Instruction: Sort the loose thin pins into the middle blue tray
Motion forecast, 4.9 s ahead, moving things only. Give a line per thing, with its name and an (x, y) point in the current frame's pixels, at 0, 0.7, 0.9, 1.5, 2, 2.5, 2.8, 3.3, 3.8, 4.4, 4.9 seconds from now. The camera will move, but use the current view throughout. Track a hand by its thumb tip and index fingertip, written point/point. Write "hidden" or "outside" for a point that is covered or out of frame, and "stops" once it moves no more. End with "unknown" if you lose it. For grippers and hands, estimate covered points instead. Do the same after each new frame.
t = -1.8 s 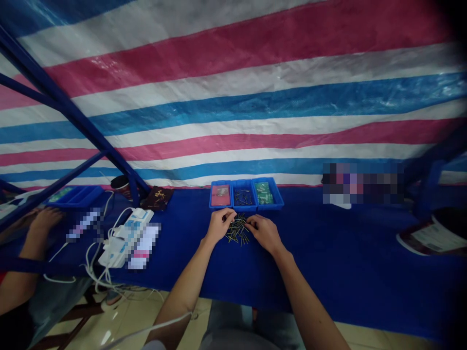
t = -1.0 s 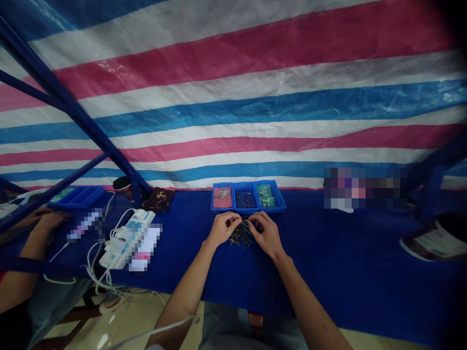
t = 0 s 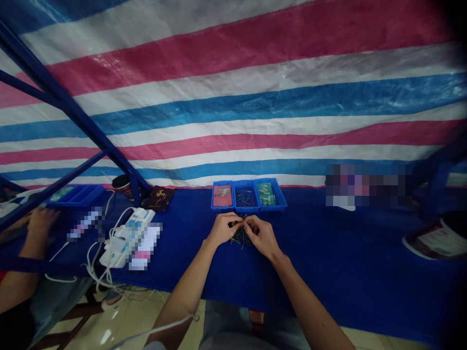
right hand: (245, 224)/(244, 226) (245, 239)/(248, 241) (249, 247)/(251, 243) (241, 249)/(246, 240) (242, 250)/(244, 239) (242, 247)/(244, 238) (242, 248)/(242, 239) (242, 247)/(241, 247) (244, 225)/(244, 227) (246, 218)/(243, 219) (246, 219)/(239, 217)

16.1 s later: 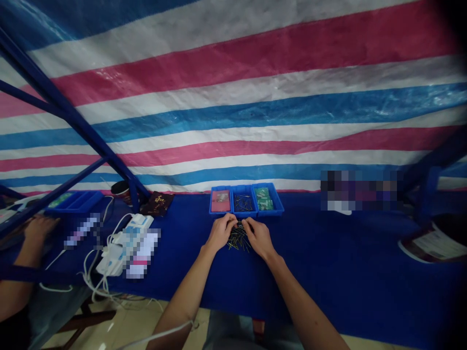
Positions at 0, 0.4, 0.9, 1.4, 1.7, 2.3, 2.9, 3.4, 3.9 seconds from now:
thin dark pin: (239, 221) (239, 221) (240, 221) (238, 221) (239, 221) (240, 221) (250, 216) hidden hidden
right hand: (244, 221)/(245, 231) (243, 223)/(241, 223) (245, 221)/(245, 229) (243, 223)/(240, 226) (244, 222)/(242, 228) (244, 221)/(246, 233) (253, 216)/(250, 213) (251, 236)/(249, 239) (252, 234)/(251, 235)

